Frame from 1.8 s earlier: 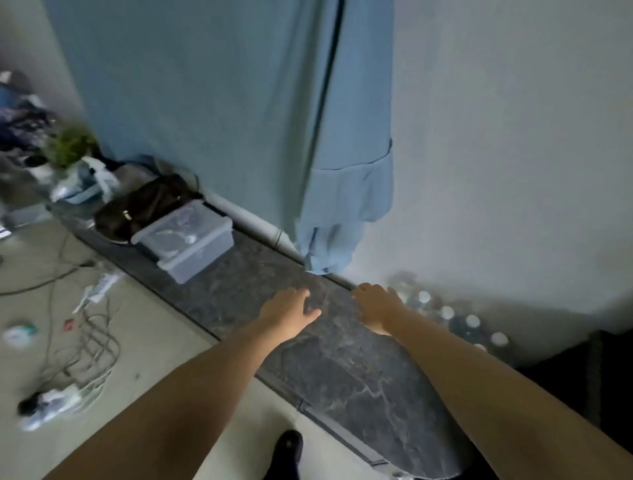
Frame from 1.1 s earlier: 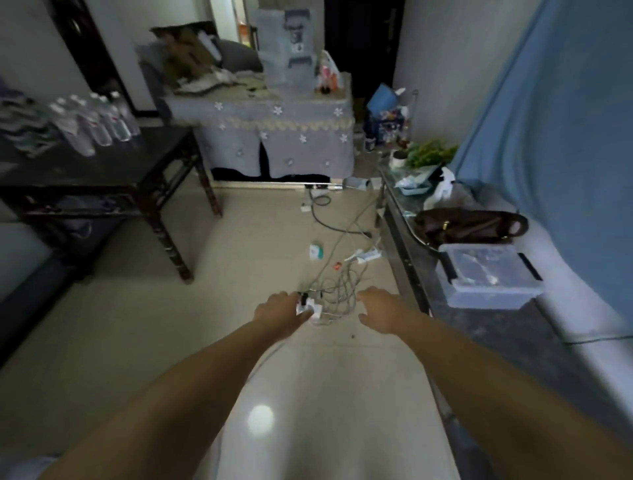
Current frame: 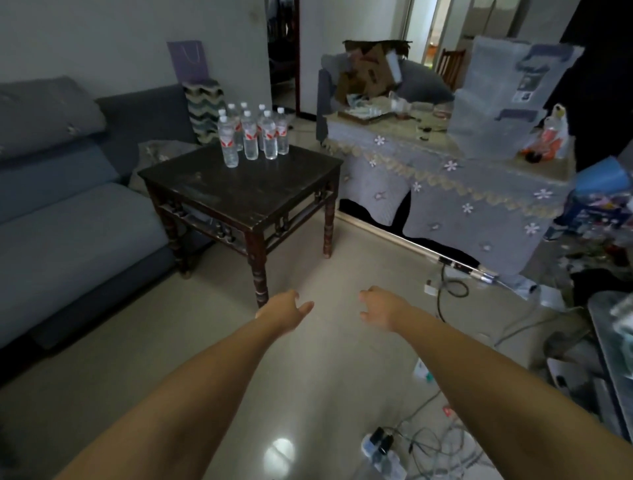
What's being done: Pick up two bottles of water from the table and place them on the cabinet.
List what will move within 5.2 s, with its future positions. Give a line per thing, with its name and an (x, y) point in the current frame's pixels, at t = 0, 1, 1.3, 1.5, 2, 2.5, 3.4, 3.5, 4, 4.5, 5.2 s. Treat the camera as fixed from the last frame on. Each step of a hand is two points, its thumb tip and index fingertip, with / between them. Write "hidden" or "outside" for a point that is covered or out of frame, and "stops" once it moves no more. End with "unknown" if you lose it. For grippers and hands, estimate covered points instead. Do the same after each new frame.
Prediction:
clear water bottle with red label: (228, 143) (228, 143) (228, 143) (228, 143) (228, 143) (227, 144) (278, 153) (297, 152) (380, 162) (416, 216) outside
clear water bottle with red label: (250, 137) (250, 137) (250, 137) (250, 137) (250, 137) (251, 137) (304, 150) (324, 151) (412, 171) (428, 245) outside
left hand: (311, 300)/(294, 296) (303, 168)/(294, 173) (298, 157)/(289, 165) (278, 157)/(271, 166) (240, 149)/(221, 154) (238, 148)/(221, 149) (289, 159)/(283, 157) (307, 159)/(303, 155) (386, 171)/(386, 171) (411, 231)/(419, 231) outside
right hand: (358, 310)/(361, 297) (329, 174)/(329, 174) (321, 157)/(321, 157) (301, 159)/(299, 160) (254, 148)/(257, 146) (244, 142)/(255, 138) (300, 153)/(308, 152) (319, 154)/(327, 154) (402, 172)/(414, 176) (420, 240)/(437, 253) outside

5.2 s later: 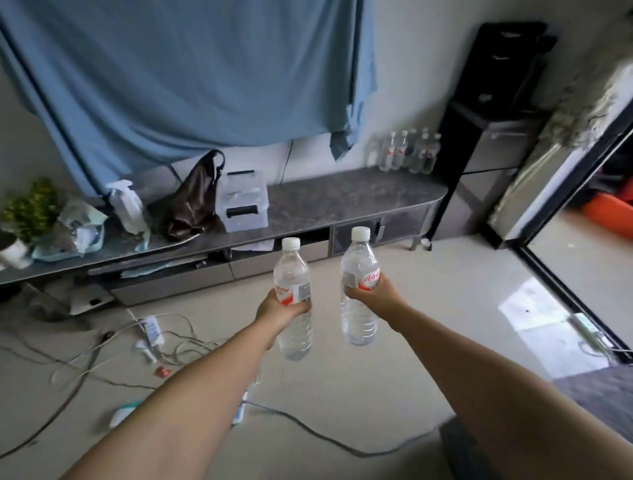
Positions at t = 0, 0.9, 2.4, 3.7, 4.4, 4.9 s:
clear water bottle with red label: (293, 299) (423, 184) (397, 154) (408, 134) hidden hidden
clear water bottle with red label: (360, 286) (479, 190) (412, 153) (419, 132) hidden hidden
left hand: (316, 300)/(304, 292) (435, 189)/(429, 184) (403, 157)/(394, 156) (411, 137)/(402, 138) (366, 130)/(350, 130) (344, 228)/(323, 238)
right hand: (348, 288)/(355, 282) (465, 191)/(469, 187) (403, 156)/(410, 157) (425, 138)/(425, 139) (374, 119)/(366, 120) (341, 203)/(324, 203)

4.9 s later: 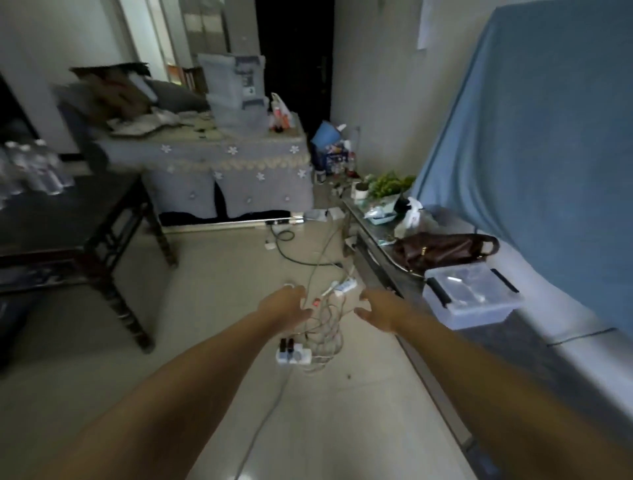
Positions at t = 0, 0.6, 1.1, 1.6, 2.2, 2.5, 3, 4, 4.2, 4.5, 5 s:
clear water bottle with red label: hidden (43, 171) (43, 171) (43, 171) (43, 171) (43, 171) (43, 171) (87, 169) (120, 160) (164, 148) (206, 166)
clear water bottle with red label: hidden (56, 165) (56, 165) (56, 165) (56, 165) (56, 165) (56, 165) (110, 157) (143, 148) (184, 143) (225, 172)
left hand: (319, 311)/(310, 296) (164, 280)/(153, 274) (151, 226)/(140, 224) (123, 189)/(115, 189) (92, 165)/(82, 169) (88, 169)/(79, 174) (57, 177)/(33, 183) (97, 175)/(84, 176) (128, 168)/(117, 168) (169, 160)/(163, 156) (206, 174)/(210, 173)
right hand: (362, 310)/(369, 301) (207, 265)/(214, 259) (184, 211)/(190, 210) (157, 179)/(164, 182) (126, 157)/(132, 160) (112, 159)/(117, 162) (68, 171)/(71, 167) (105, 164)/(111, 161) (137, 156)/(143, 153) (177, 150)/(188, 147) (218, 176)/(233, 179)

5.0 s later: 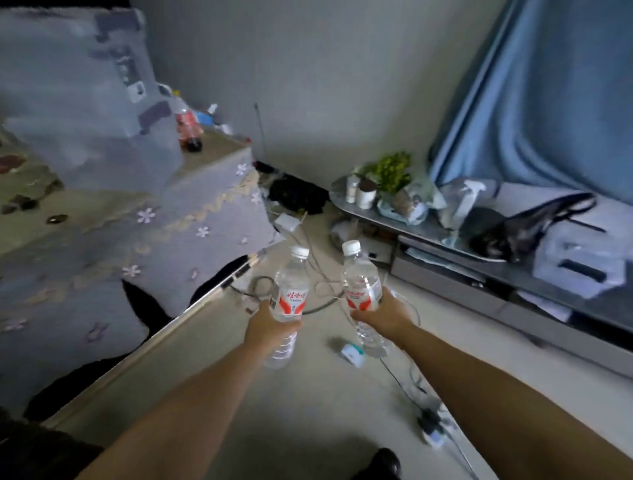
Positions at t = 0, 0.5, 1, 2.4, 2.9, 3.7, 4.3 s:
clear water bottle with red label: (288, 306) (545, 365) outside outside outside outside outside
clear water bottle with red label: (364, 298) outside outside outside outside outside outside
left hand: (298, 321)/(279, 309) (553, 387)/(517, 359) outside outside outside outside outside
right hand: (343, 312)/(356, 294) (619, 424)/outside outside outside outside outside outside

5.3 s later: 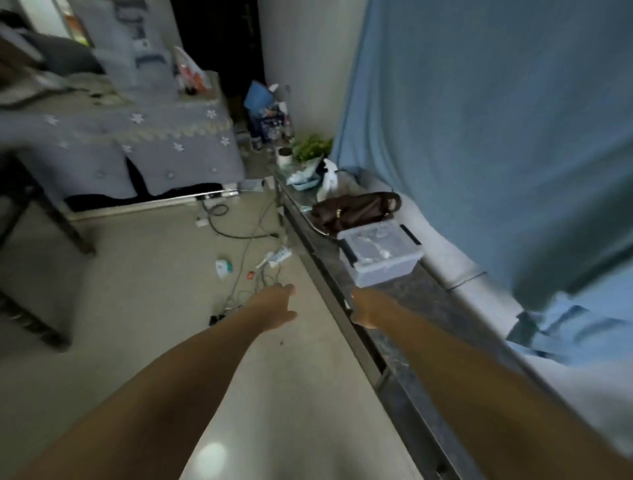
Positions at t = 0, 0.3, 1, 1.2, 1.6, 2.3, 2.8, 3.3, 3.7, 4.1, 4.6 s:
left hand: (301, 312)/(298, 290) (163, 313)/(153, 291) (10, 247)/outside outside outside outside outside outside outside outside outside
right hand: (361, 311)/(359, 298) (226, 282)/(227, 272) (64, 218)/(61, 213) (34, 217)/(31, 211) outside outside outside outside outside outside outside

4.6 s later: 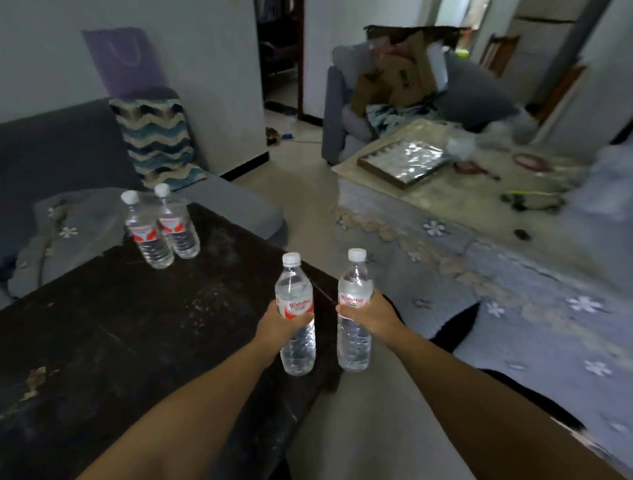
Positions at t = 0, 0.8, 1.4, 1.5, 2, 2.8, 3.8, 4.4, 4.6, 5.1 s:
clear water bottle with red label: (295, 314) outside hidden hidden hidden hidden hidden hidden hidden hidden
clear water bottle with red label: (355, 310) outside hidden hidden hidden hidden hidden hidden hidden hidden
left hand: (311, 314)/(300, 304) outside unknown
right hand: (333, 309)/(346, 297) outside unknown

